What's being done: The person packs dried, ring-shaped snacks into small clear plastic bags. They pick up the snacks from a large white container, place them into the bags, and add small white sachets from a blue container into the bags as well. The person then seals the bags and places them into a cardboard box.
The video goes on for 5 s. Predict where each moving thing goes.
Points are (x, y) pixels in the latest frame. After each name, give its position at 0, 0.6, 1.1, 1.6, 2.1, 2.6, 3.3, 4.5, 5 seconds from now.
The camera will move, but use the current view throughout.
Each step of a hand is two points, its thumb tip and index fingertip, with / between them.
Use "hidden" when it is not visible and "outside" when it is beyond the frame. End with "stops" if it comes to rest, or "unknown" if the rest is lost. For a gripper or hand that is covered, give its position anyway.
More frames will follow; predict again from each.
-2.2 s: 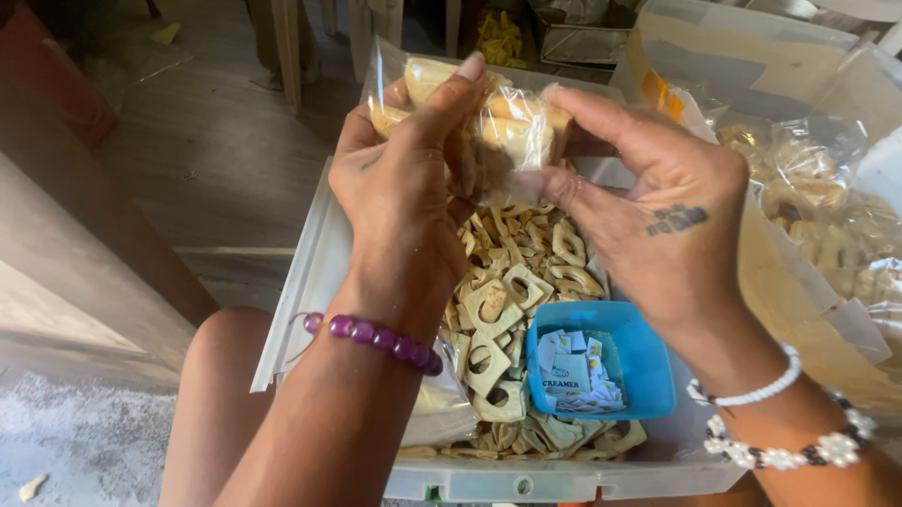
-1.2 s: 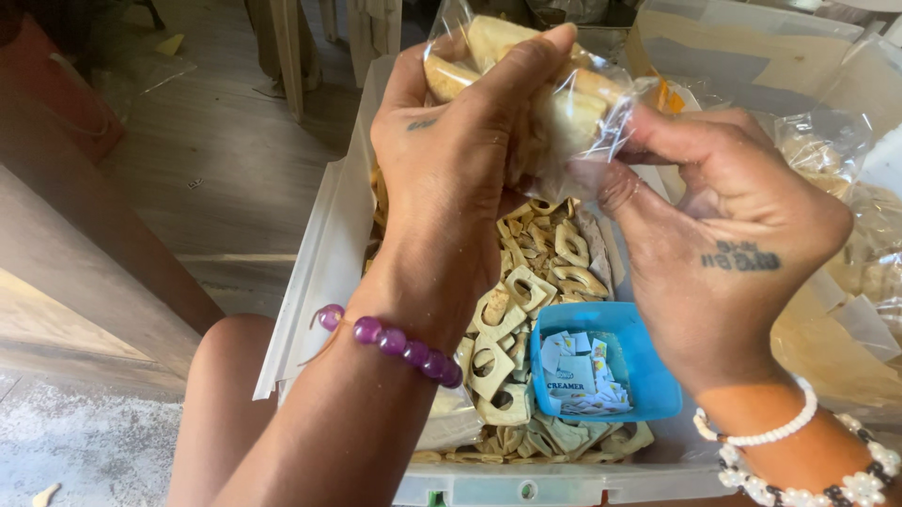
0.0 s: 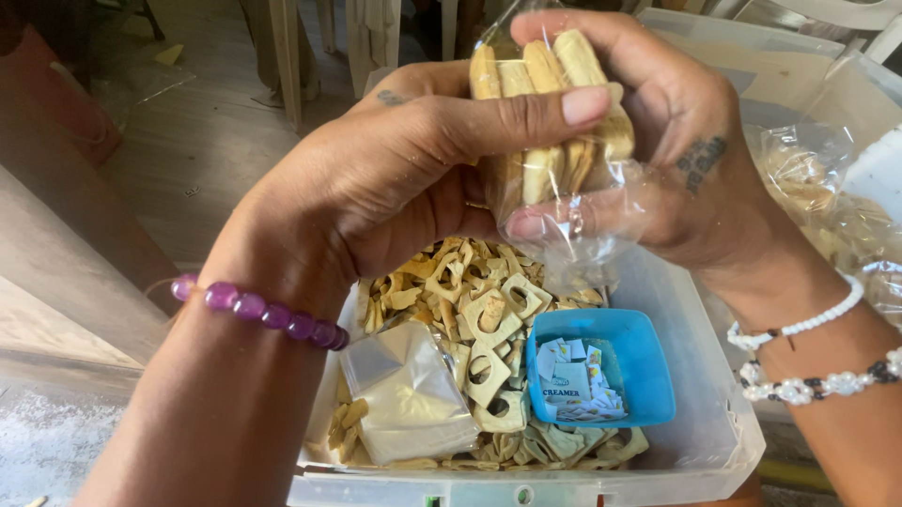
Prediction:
clear plastic bag of ring snacks: (552, 127) (560, 194) (472, 194) (408, 268) (421, 292) (417, 301) (461, 308) (485, 286) (489, 292)
small white sachet with yellow print: hidden hidden hidden hidden hidden (564, 369) (557, 268) (527, 272) (508, 291)
left hand: (605, 95)/(582, 111) (463, 100)/(508, 135) (424, 178)/(451, 195) (419, 283)/(373, 260) (433, 313)/(385, 289) (432, 319)/(378, 300) (424, 314)/(423, 297) (449, 292)/(456, 284) (460, 296)/(455, 286)
right hand: (528, 224)/(530, 32) (585, 210)/(520, 154) (613, 95)/(611, 98) (587, 256)/(571, 211) (551, 397)/(554, 362) (568, 373)/(562, 368) (591, 265)/(586, 255) (555, 273)/(550, 264) (551, 288)/(541, 275)

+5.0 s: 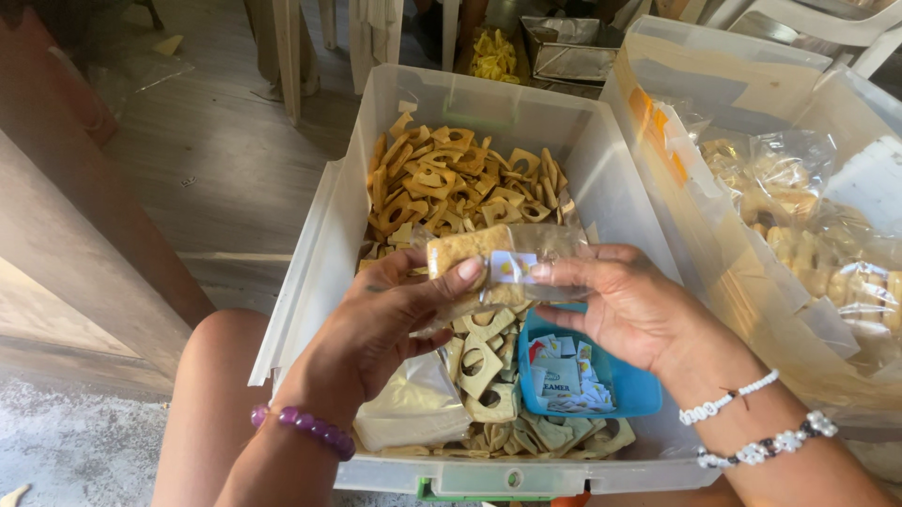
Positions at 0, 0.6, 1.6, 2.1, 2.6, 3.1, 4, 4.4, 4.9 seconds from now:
clear plastic bag of ring snacks: (493, 266) (479, 264) (729, 127) hidden hidden hidden hidden hidden hidden
small white sachet with yellow print: (512, 266) (487, 257) (740, 123) hidden hidden hidden hidden hidden hidden
clear plastic bag: hidden hidden (423, 367) (424, 339) (478, 286) (485, 270) (528, 217) (444, 221) (464, 254)
left hand: (466, 268)/(459, 265) (459, 256)/(442, 280) (431, 380)/(402, 368) (440, 318)/(435, 321) (439, 212)/(455, 235) (484, 177)/(500, 201) (470, 179)/(460, 165) (485, 147)/(509, 157) (484, 209)/(486, 215)
right hand: (551, 270)/(541, 258) (554, 248)/(529, 259) (559, 257)/(539, 263) (532, 305)/(504, 312) (506, 231)/(506, 227) (512, 242)/(508, 234) (566, 202)/(558, 165) (560, 226)/(486, 224) (506, 323)/(457, 279)

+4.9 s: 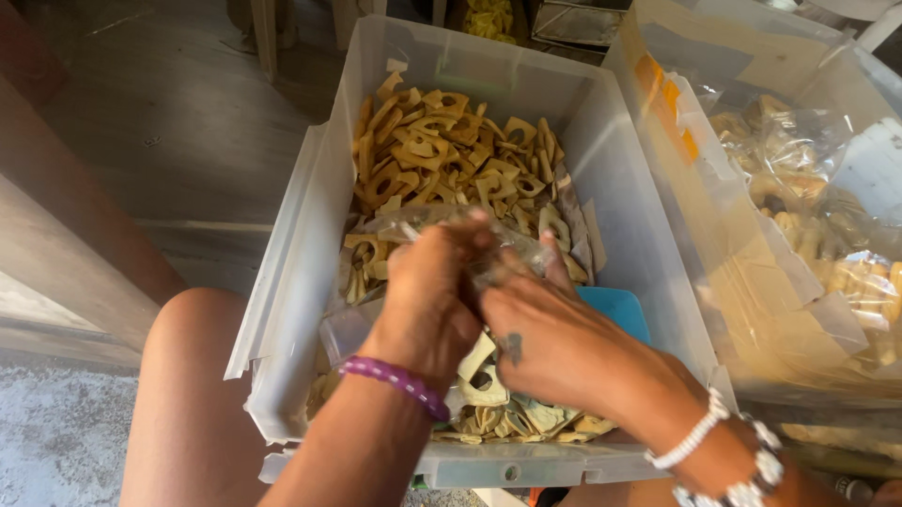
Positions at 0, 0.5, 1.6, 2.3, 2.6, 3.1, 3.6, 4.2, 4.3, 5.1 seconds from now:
clear plastic bag: (458, 242) (392, 240) (410, 288) (416, 298) (413, 299) (400, 292) (403, 272) (409, 170) (405, 167) (412, 185)
stack of square ring snacks: hidden hidden hidden (521, 233) (547, 212) (534, 234) (505, 261) (524, 181) (507, 191) (456, 195)
left hand: (482, 193)/(482, 197) (370, 210)/(403, 210) (393, 260)/(406, 249) (398, 267)/(407, 263) (390, 272)/(399, 262) (385, 266)/(396, 261) (388, 246)/(399, 234) (377, 154)/(412, 140) (384, 141)/(420, 136) (423, 132)/(444, 143)
right hand: (501, 318)/(449, 269) (560, 219)/(551, 200) (524, 236)/(529, 223) (504, 258)/(508, 227) (544, 219)/(556, 189) (533, 270)/(527, 211) (516, 302)/(492, 236) (507, 225)/(540, 154) (492, 239)/(524, 162) (508, 241)/(498, 182)

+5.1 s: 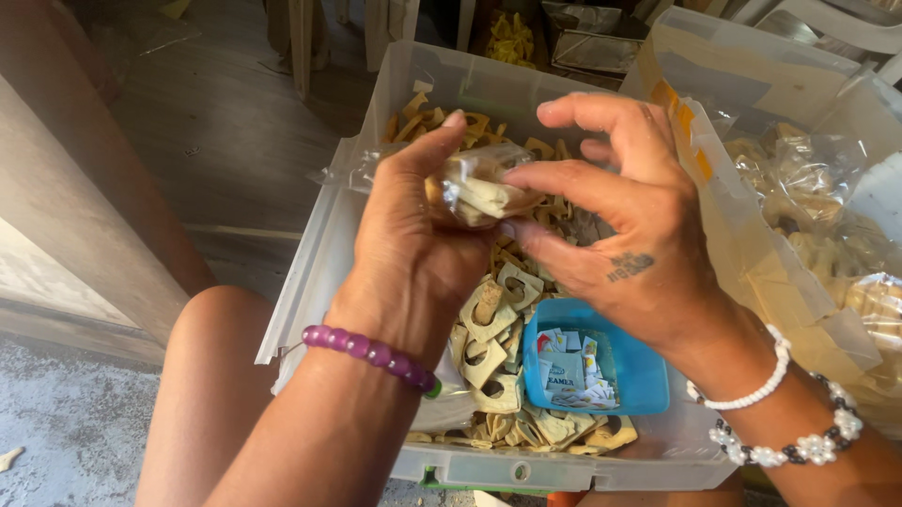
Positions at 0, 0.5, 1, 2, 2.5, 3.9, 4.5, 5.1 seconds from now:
clear plastic bag: (437, 180) (501, 169) (507, 177) (510, 142) (509, 149) (487, 178) (436, 219) (451, 225)
stack of square ring snacks: (476, 190) (476, 156) (497, 171) (503, 146) (496, 150) (474, 173) (430, 214) (422, 217)
left hand: (448, 135)/(465, 147) (574, 119)/(581, 144) (381, 82)/(501, 109) (430, 126)/(490, 153) (439, 124)/(488, 154) (421, 137)/(475, 152) (403, 185)/(423, 206) (397, 182)/(418, 206)
right hand: (523, 231)/(516, 174) (538, 206)/(529, 150) (589, 195)/(552, 144) (591, 181)/(581, 134) (561, 201)/(544, 172) (503, 220)/(494, 212) (537, 203)/(514, 200) (560, 278)/(556, 277)

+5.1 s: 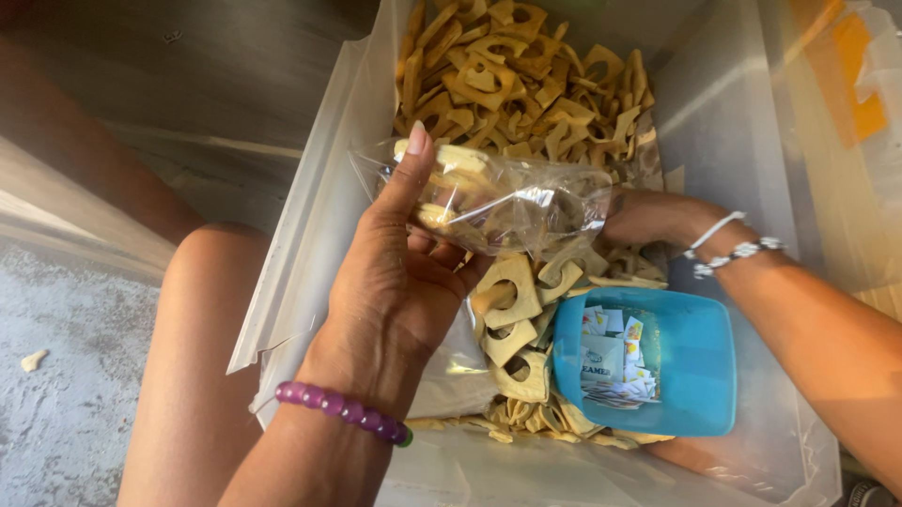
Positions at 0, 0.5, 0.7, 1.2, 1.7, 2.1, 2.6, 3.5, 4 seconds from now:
clear plastic bag: (490, 200) (489, 194) (496, 184) (482, 150) (489, 166) (478, 165) (493, 177) (472, 159) (460, 170)
stack of square ring snacks: (451, 186) (435, 190) (438, 185) (421, 158) (427, 176) (423, 174) (439, 185) (415, 174) (405, 184)
stack of square ring snacks: hidden hidden hidden hidden hidden (633, 194) (629, 210) (620, 247) (574, 242)
left hand: (417, 137)/(445, 164) (395, 136)/(424, 160) (387, 113)/(421, 152) (354, 108)/(403, 159) (360, 132)/(408, 167) (350, 129)/(401, 170) (370, 133)/(431, 175) (342, 124)/(404, 166) (331, 144)/(397, 179)
right hand: (608, 246)/(603, 243) (515, 196)/(499, 195) (531, 204)/(512, 197) (620, 161)/(619, 145) (548, 222)/(540, 216) (617, 182)/(608, 192) (545, 198)/(562, 185) (569, 216)/(571, 223) (601, 209)/(580, 215)

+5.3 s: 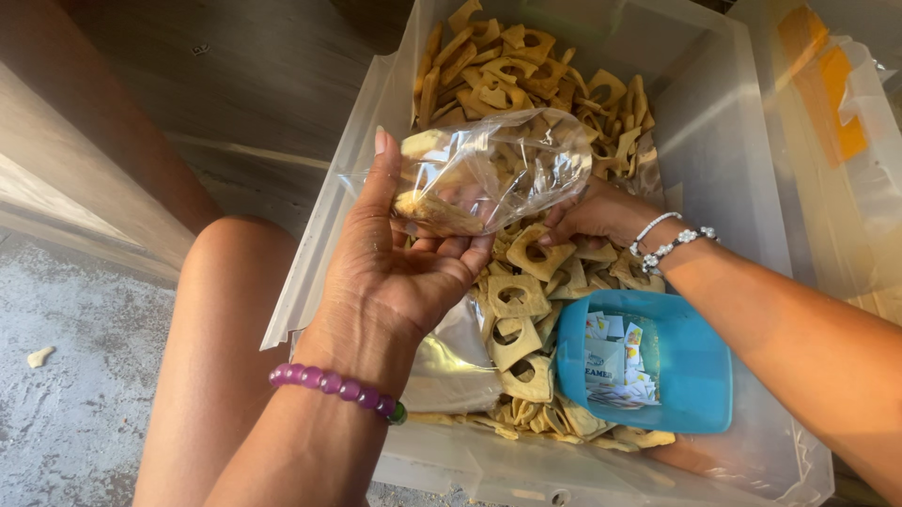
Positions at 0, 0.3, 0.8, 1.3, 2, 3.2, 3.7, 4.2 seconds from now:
clear plastic bag: (486, 172) (490, 152) (519, 87) (582, 31) outside (675, 7) (505, 189) (537, 232)
stack of square ring snacks: (440, 180) (438, 171) (499, 92) (525, 47) outside outside (464, 193) (497, 235)
stack of square ring snacks: (543, 251) (543, 249) (583, 180) outside outside outside (473, 184) (506, 225)
left hand: (383, 136)/(430, 175) (373, 128)/(433, 165) (454, 32)/(511, 61) outside/(504, 28) outside outside (406, 138)/(463, 171) (439, 182)/(490, 215)
right hand: (546, 244)/(557, 220) (550, 236)/(552, 223) (648, 177)/(603, 107) (857, 32)/outside (860, 39)/outside (729, 90)/(735, 54) (729, 248)/(718, 233) (633, 317)/(633, 311)

